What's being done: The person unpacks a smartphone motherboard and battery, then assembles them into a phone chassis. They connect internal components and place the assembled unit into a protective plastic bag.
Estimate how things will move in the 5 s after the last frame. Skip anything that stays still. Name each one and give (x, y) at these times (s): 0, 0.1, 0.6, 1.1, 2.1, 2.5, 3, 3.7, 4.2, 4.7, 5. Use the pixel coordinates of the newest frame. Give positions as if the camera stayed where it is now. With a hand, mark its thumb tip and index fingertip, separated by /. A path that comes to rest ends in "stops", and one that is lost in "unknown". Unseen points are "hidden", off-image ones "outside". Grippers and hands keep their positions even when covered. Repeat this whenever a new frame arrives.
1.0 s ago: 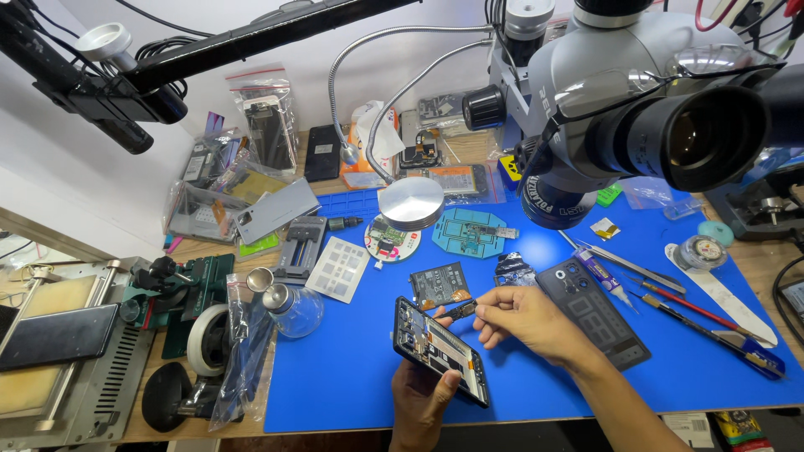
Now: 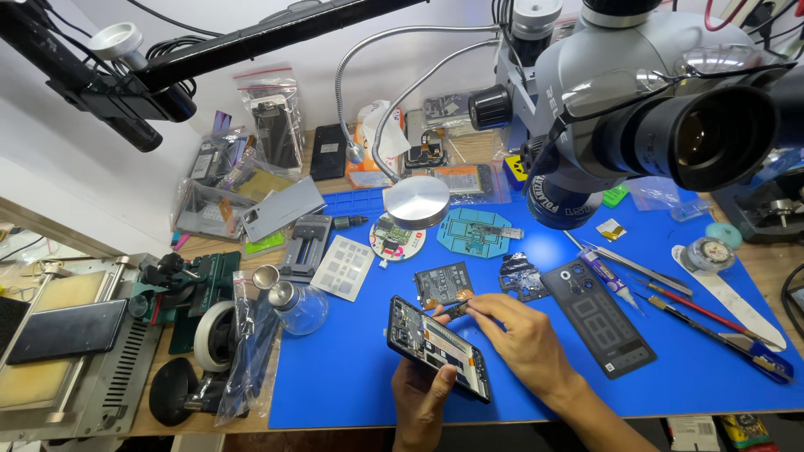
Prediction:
left hand: (454, 371)/(444, 329) (456, 373)/(443, 331) (457, 375)/(444, 331) (452, 373)/(440, 331) (444, 369)/(435, 330) (444, 367)/(435, 329) (444, 366)/(436, 328) (445, 370)/(444, 333) (450, 376)/(442, 334) (459, 382)/(446, 336) (468, 389)/(446, 340)
right hand: (473, 322)/(469, 312) (473, 320)/(470, 314) (477, 318)/(479, 320) (483, 320)/(476, 306) (481, 324)/(481, 328) (483, 327)/(476, 312) (485, 325)/(487, 323) (483, 317)/(481, 322) (477, 320)/(474, 321) (486, 322)/(475, 317) (482, 321)/(479, 315)

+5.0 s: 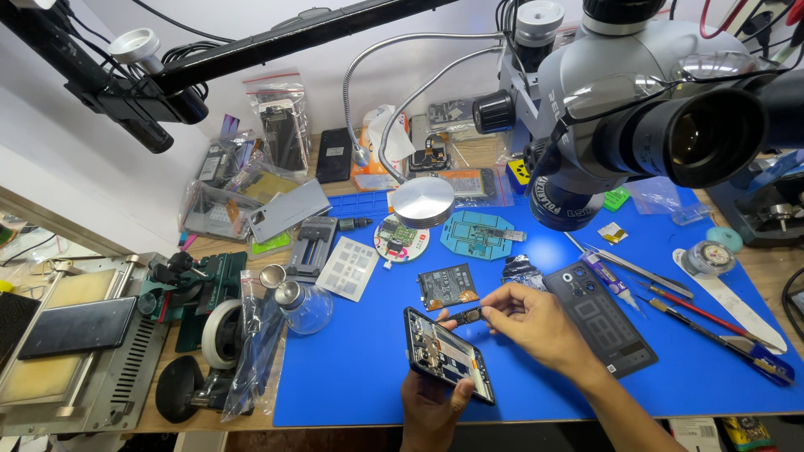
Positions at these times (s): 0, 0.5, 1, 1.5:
opened black smartphone chassis: (448, 355) (459, 360) (442, 354) (409, 347)
left hand: (471, 386)/(450, 338) (486, 395)/(460, 340) (460, 378)/(443, 334) (417, 365)/(392, 325)
right hand: (485, 320)/(482, 315) (482, 315)/(478, 313) (491, 310)/(494, 310) (505, 347)/(495, 316)

